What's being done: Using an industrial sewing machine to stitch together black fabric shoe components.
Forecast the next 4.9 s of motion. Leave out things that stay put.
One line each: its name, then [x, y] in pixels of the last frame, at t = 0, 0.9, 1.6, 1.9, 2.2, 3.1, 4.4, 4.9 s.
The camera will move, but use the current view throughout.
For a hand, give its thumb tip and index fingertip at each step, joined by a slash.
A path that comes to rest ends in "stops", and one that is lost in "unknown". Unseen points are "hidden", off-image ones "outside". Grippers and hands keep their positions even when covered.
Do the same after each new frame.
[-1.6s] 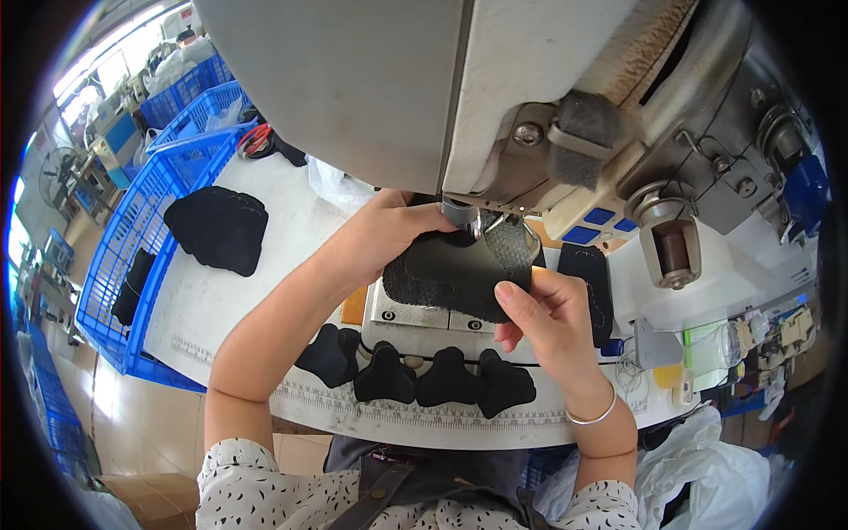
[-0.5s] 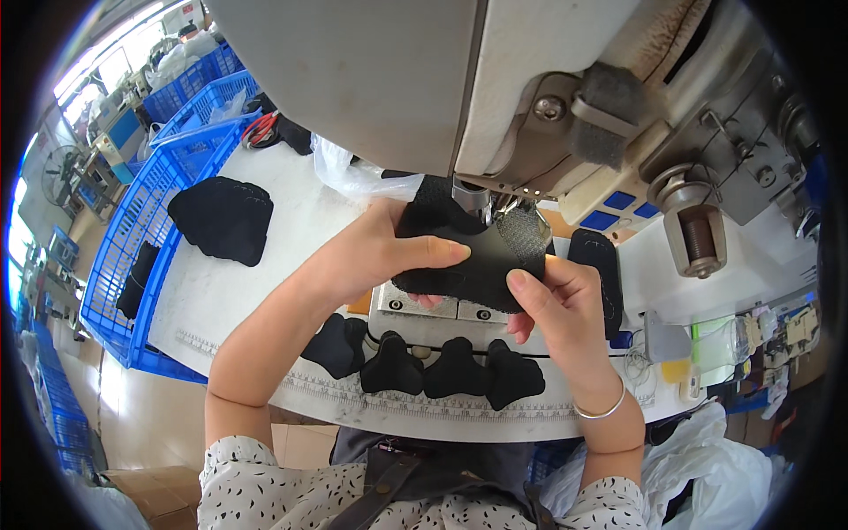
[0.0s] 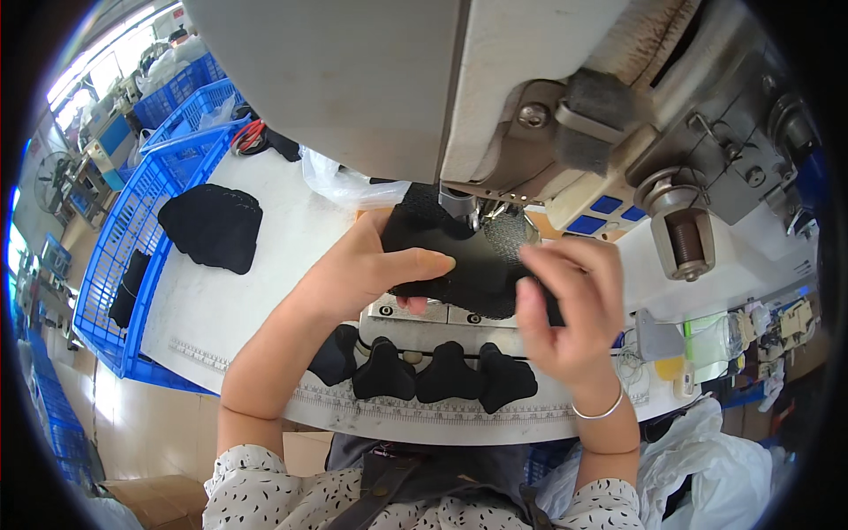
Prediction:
black mesh shoe tongue with overlay: [464, 258] [464, 253] [459, 246] [452, 245] [456, 239] [435, 239] [418, 261] [420, 263]
left hand: [451, 260]/[449, 240] [447, 235]/[449, 232] [433, 210]/[441, 202] [432, 191]/[442, 186] [437, 185]/[437, 183] [424, 224]/[430, 232] [469, 293]/[467, 268] [455, 296]/[460, 311]
right hand: [532, 281]/[532, 256] [508, 279]/[503, 253] [495, 290]/[488, 259] [494, 285]/[491, 249] [502, 278]/[505, 243] [505, 285]/[499, 254] [522, 278]/[518, 256] [491, 312]/[485, 307]

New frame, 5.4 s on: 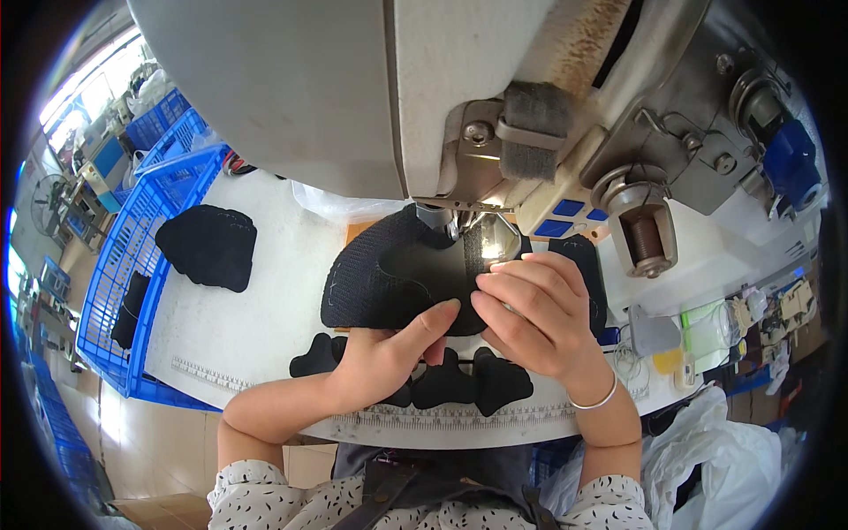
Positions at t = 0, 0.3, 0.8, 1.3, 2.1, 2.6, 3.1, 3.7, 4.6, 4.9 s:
black mesh shoe tongue with overlay: [413, 272] [411, 267] [413, 252] [411, 244] [409, 229] [402, 224] [403, 229] [397, 264] [428, 295] [435, 286]
left hand: [450, 302]/[454, 327] [448, 292]/[449, 318] [444, 264]/[432, 306] [435, 253]/[432, 276] [428, 237]/[433, 252] [423, 229]/[436, 244] [301, 128]/[350, 133] [387, 250]/[408, 227] [424, 277]/[433, 263] [435, 283]/[439, 265]
right hand: [489, 320]/[482, 302] [491, 311]/[483, 289] [492, 295]/[485, 280] [491, 295]/[483, 280] [484, 286]/[483, 265] [491, 286]/[487, 255] [495, 277]/[488, 248] [496, 290]/[485, 262] [509, 286]/[495, 262] [506, 289]/[496, 259]

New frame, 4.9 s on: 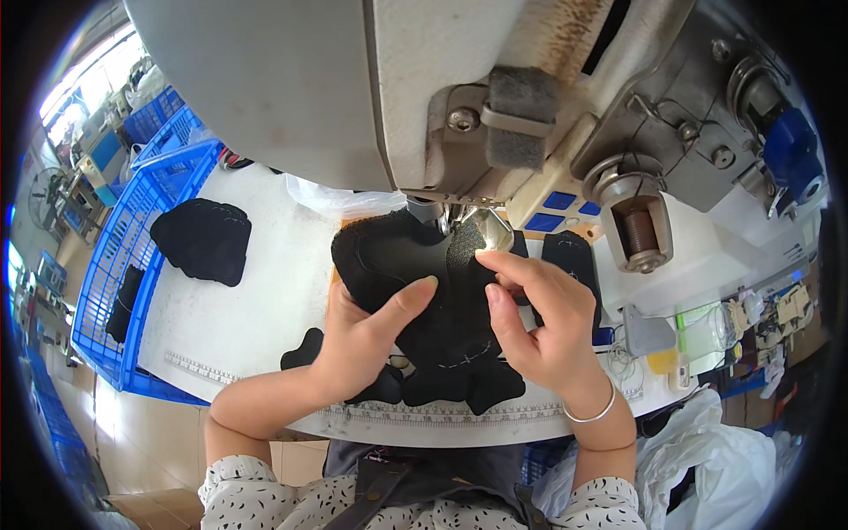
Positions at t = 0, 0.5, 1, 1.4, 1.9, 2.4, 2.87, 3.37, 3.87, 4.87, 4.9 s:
black mesh shoe tongue with overlay: [427, 282] [446, 283] [451, 279] [445, 273] [441, 273] [445, 262] [440, 257] [439, 255] [425, 254] [441, 268] [442, 269]
left hand: [427, 279]/[432, 261] [450, 285]/[452, 278] [448, 268]/[445, 270] [435, 241]/[429, 243] [423, 224]/[432, 235] [423, 227]/[426, 231] [394, 228]/[403, 241] [402, 253]/[410, 266] [422, 280]/[427, 287] stops
right hand: [499, 286]/[489, 256] [507, 282]/[495, 257] [505, 270]/[491, 244] [485, 304]/[471, 273] [483, 286]/[470, 263] [508, 258]/[495, 244] [511, 267]/[511, 241] [499, 275]/[495, 252] [502, 275]/[495, 254] [496, 290]/[489, 262] [496, 290]/[489, 262]

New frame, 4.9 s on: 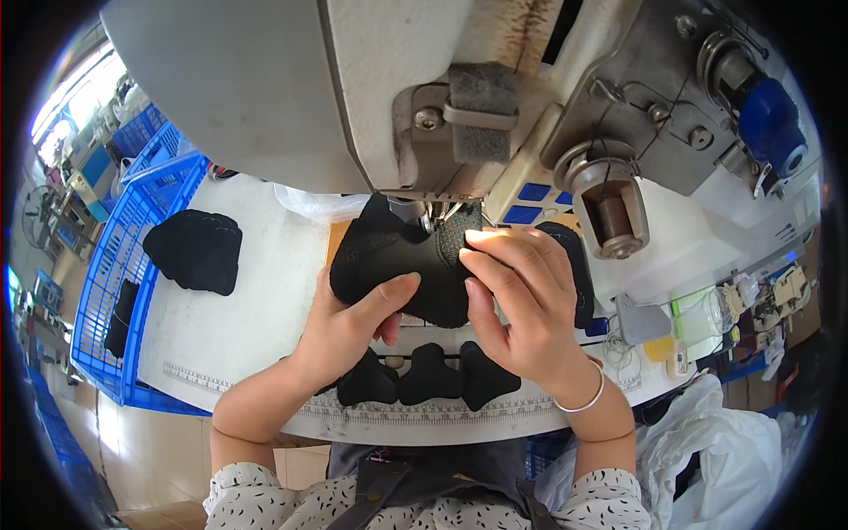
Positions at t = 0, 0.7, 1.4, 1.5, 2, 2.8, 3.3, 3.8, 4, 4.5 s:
black mesh shoe tongue with overlay: [411, 262] [409, 256] [410, 250] [407, 254] [196, 249] [194, 257] stops
black mesh shoe tongue panel: [578, 270] [578, 270] [578, 270] [578, 270] [578, 270] [502, 227] [547, 288] [355, 336] [347, 340] [358, 341]
small black lobed overlay patch: [319, 372] [319, 372] [319, 372] [319, 372] [319, 372] [289, 369] [262, 368] [415, 388] [394, 386] [399, 390]
left hand: [414, 276]/[409, 286] [416, 268]/[409, 282] [408, 251]/[402, 265] [391, 228]/[392, 249] [214, 263]/[204, 268] [306, 363]/[299, 339] [305, 362]/[293, 347] [416, 389]/[403, 353] [403, 369]/[341, 265] [405, 372]/[413, 369]

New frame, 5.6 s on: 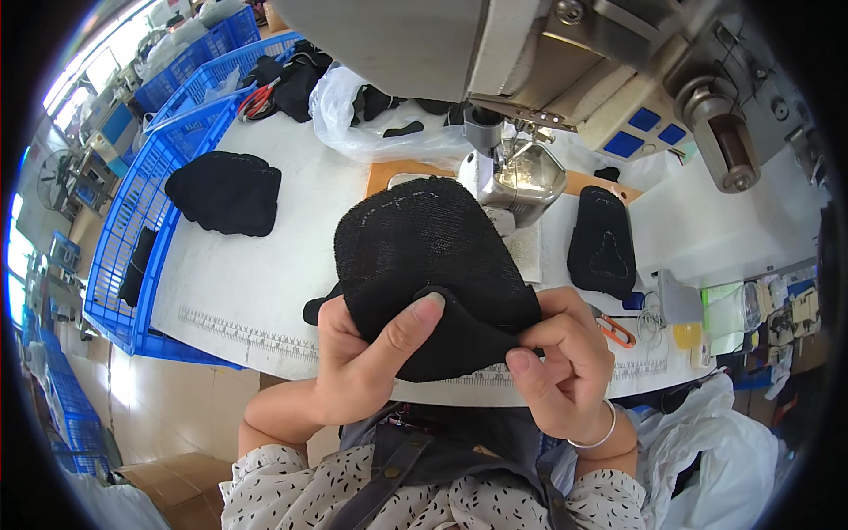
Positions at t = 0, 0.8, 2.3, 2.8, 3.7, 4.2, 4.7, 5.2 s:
black mesh shoe tongue panel: [431, 268] [462, 221] [483, 198] [484, 198] [489, 191] [489, 189] [486, 180] [480, 173]
small black lobed overlay patch: [450, 338] [439, 162] [471, 196] [474, 198] [472, 189] [475, 186] [471, 174] [467, 170]
left hand: [426, 298]/[447, 294] [451, 172]/[450, 176] [478, 190]/[470, 181] [468, 199]/[463, 191] [460, 164]/[460, 168] [455, 147]/[457, 142] [446, 126]/[441, 124] [445, 125]/[435, 131]
right hand: [505, 359]/[519, 347] [517, 241]/[507, 266] [530, 216]/[527, 244] [552, 211]/[557, 208] [536, 232]/[528, 202] [526, 235]/[520, 197] [532, 222]/[531, 184] [531, 217]/[529, 179]

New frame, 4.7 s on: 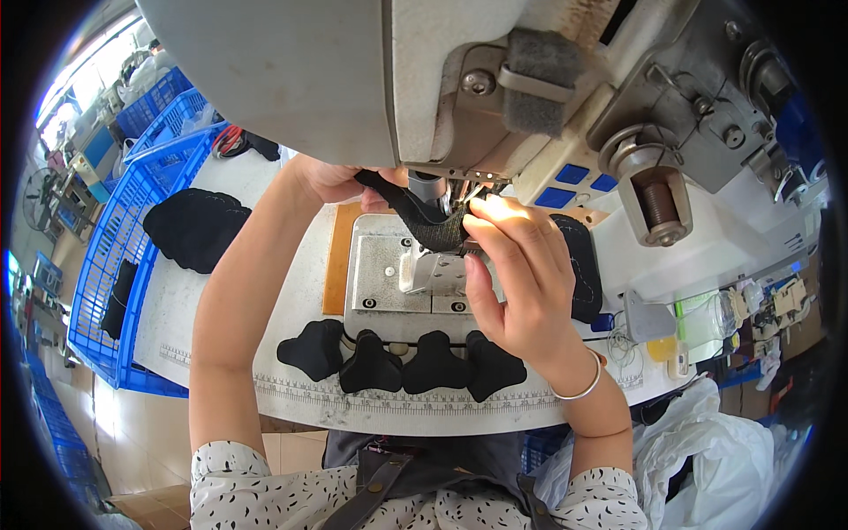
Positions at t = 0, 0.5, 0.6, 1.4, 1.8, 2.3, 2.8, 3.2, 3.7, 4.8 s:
black mesh shoe tongue panel: [435, 227] [427, 220] [423, 218] [402, 220] [394, 216] [384, 247] [398, 251] [394, 254] [395, 248] [390, 201]
small black lobed overlay patch: [431, 212] [423, 210] [422, 206] [406, 209] [400, 210] [408, 242] [415, 243] [418, 245] [415, 241] [399, 198]
left hand: [398, 173]/[393, 171] [394, 174]/[386, 181] [395, 191]/[390, 208] [394, 220]/[395, 236] [394, 224]/[403, 222] [430, 268]/[434, 244] [427, 275]/[434, 281] [435, 283]/[439, 307] [433, 274]/[433, 301] [421, 209]/[431, 229]
right hand: [481, 263]/[476, 228] [481, 258]/[475, 223] [485, 265]/[479, 230] [491, 265]/[483, 234] [491, 261]/[483, 231] [493, 263]/[485, 234] [487, 288]/[470, 274] [489, 294]/[476, 279] [485, 292]/[475, 277] [485, 257]/[479, 236]

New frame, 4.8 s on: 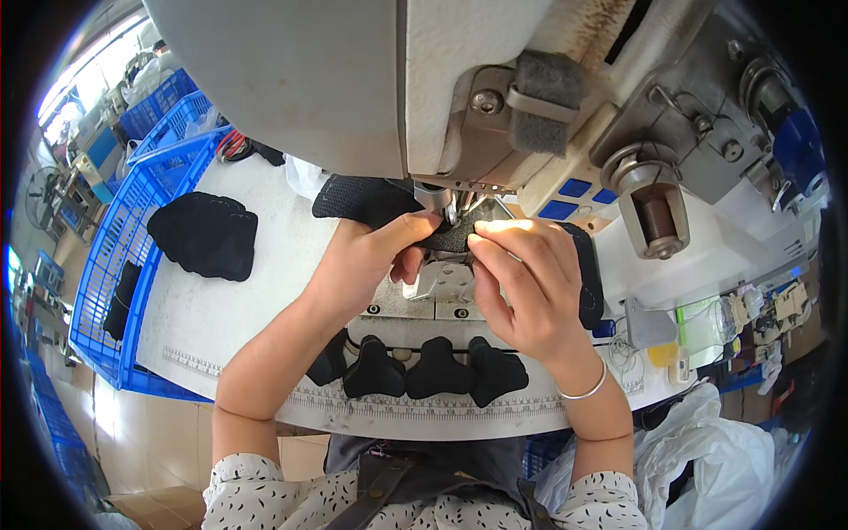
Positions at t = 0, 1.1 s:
left hand: [425, 218]/[435, 237] [351, 131]/[373, 134]

